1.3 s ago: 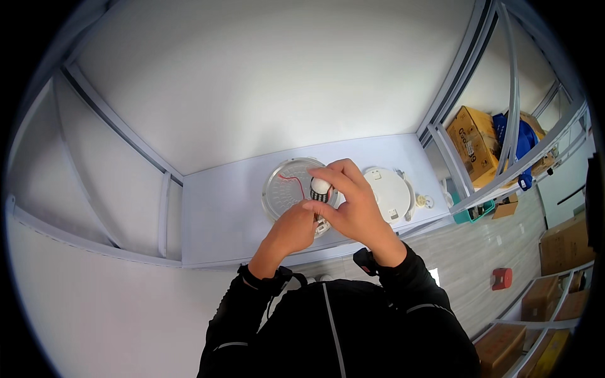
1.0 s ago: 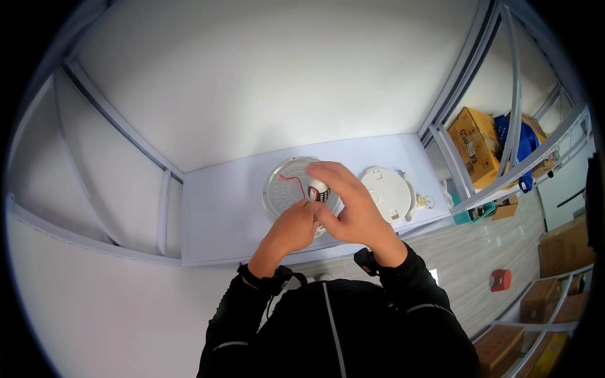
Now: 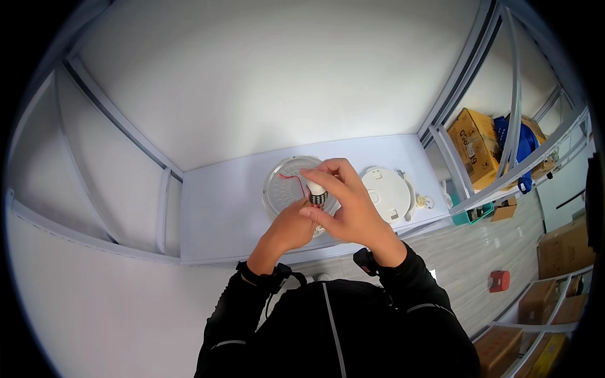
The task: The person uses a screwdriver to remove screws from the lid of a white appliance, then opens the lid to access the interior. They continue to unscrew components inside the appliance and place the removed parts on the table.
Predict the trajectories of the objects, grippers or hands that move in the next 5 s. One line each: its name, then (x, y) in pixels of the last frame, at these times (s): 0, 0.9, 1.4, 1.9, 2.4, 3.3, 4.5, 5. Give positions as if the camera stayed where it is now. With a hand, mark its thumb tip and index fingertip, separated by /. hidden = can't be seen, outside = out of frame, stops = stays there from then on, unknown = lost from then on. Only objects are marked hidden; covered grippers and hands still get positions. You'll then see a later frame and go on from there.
red and black screwdriver with white cap: (318, 197) (314, 199) (317, 195) (315, 192) (320, 186) (324, 181) (339, 172) (347, 175)
right hand: (315, 204)/(306, 169) (308, 205)/(302, 179) (312, 198)/(304, 172) (307, 197)/(304, 165) (313, 192)/(307, 157) (320, 193)/(318, 149) (324, 179)/(340, 146) (332, 179)/(350, 148)

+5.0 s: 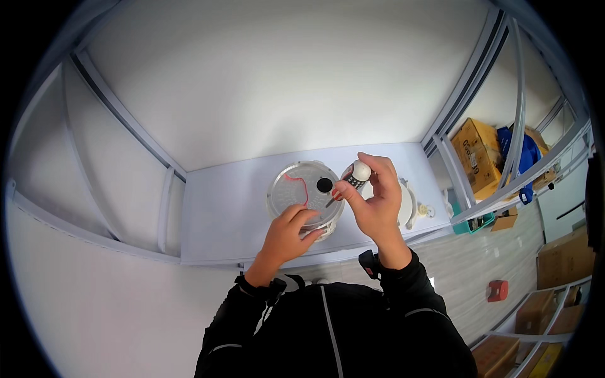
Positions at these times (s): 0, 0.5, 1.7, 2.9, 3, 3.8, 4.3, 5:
red and black screwdriver with white cap: (353, 182) (341, 190) (326, 205) (305, 219) (306, 220) (306, 220) (310, 216) (311, 212)
left hand: (320, 232)/(316, 214) (296, 231)/(290, 215) (309, 233)/(307, 227) stops
right hand: (337, 186)/(356, 156) (327, 195)/(345, 164) (314, 212)/(326, 179) (303, 224)/(294, 199) (304, 224)/(296, 198) (305, 227)/(296, 202) (309, 221)/(303, 199) (309, 221)/(306, 196)

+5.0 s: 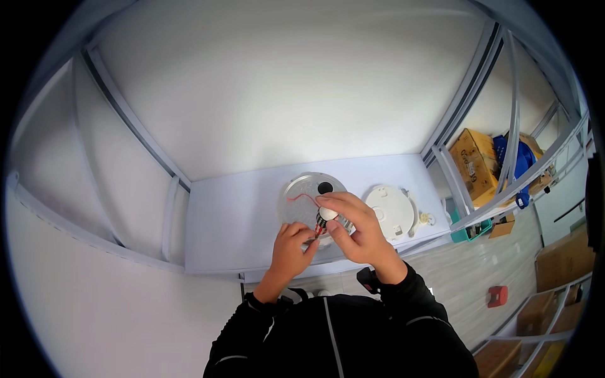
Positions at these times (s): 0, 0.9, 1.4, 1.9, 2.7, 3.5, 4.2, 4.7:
red and black screwdriver with white cap: (324, 218) (316, 223) (315, 219) (316, 214) (319, 213) (322, 212) (325, 209) (345, 197)
left hand: (316, 241)/(315, 236) (314, 238)/(312, 233) (316, 239)/(313, 231) (319, 238)/(311, 229) (320, 239)/(311, 230) (324, 238)/(312, 229) stops
right hand: (322, 227)/(319, 203) (317, 232)/(307, 214) (310, 228)/(303, 204) (310, 226)/(304, 201) (317, 219)/(309, 196) (313, 218)/(315, 184) (321, 211)/(323, 179) (344, 198)/(351, 168)

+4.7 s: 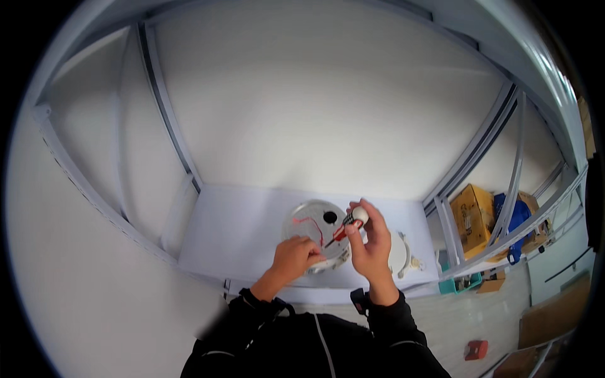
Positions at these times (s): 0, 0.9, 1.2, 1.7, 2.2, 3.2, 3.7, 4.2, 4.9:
red and black screwdriver with white cap: (349, 225) (348, 230) (347, 230) (344, 230) (339, 233) (340, 237) (339, 239) (337, 238) (338, 234)
left hand: (323, 260)/(314, 253) (304, 261)/(295, 245) (322, 268)/(305, 260) (312, 265)/(311, 254) (320, 264)/(313, 260) (322, 264)/(321, 259) stops
right hand: (348, 226)/(359, 201) (345, 233)/(357, 206) (343, 234)/(354, 208) (338, 236)/(355, 205) (332, 239)/(342, 214) (331, 246)/(343, 218) (337, 246)/(340, 223) (340, 242)/(339, 221) (340, 237)/(339, 220)

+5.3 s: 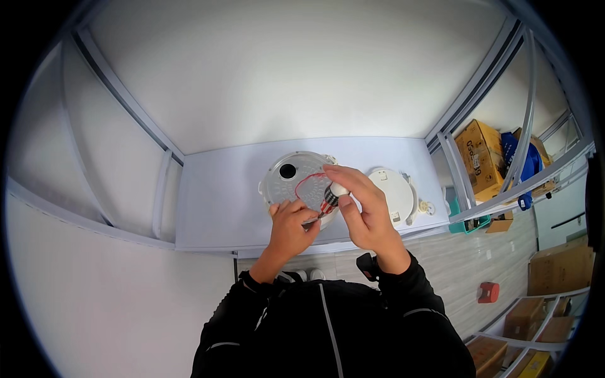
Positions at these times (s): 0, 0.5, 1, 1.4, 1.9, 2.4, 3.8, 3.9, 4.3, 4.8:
red and black screwdriver with white cap: (332, 197) (329, 202) (330, 201) (334, 196) (334, 199) (335, 199) (362, 187) (359, 187) (350, 190) (349, 188)
left hand: (317, 222)/(317, 219) (318, 222)/(316, 219) (317, 222)/(316, 219) (317, 222)/(315, 220) (317, 221)/(316, 219) (318, 221)/(315, 219) (313, 218)/(314, 213) (307, 217)/(308, 213) (273, 203)/(262, 192) (278, 202)/(263, 187)
right hand: (330, 202)/(329, 176) (329, 202)/(327, 177) (331, 201)/(328, 177) (333, 201)/(333, 172) (334, 203)/(332, 175) (332, 203)/(331, 175) (347, 184)/(352, 176) (345, 183)/(350, 176) (337, 187)/(343, 176) (334, 187)/(341, 171)

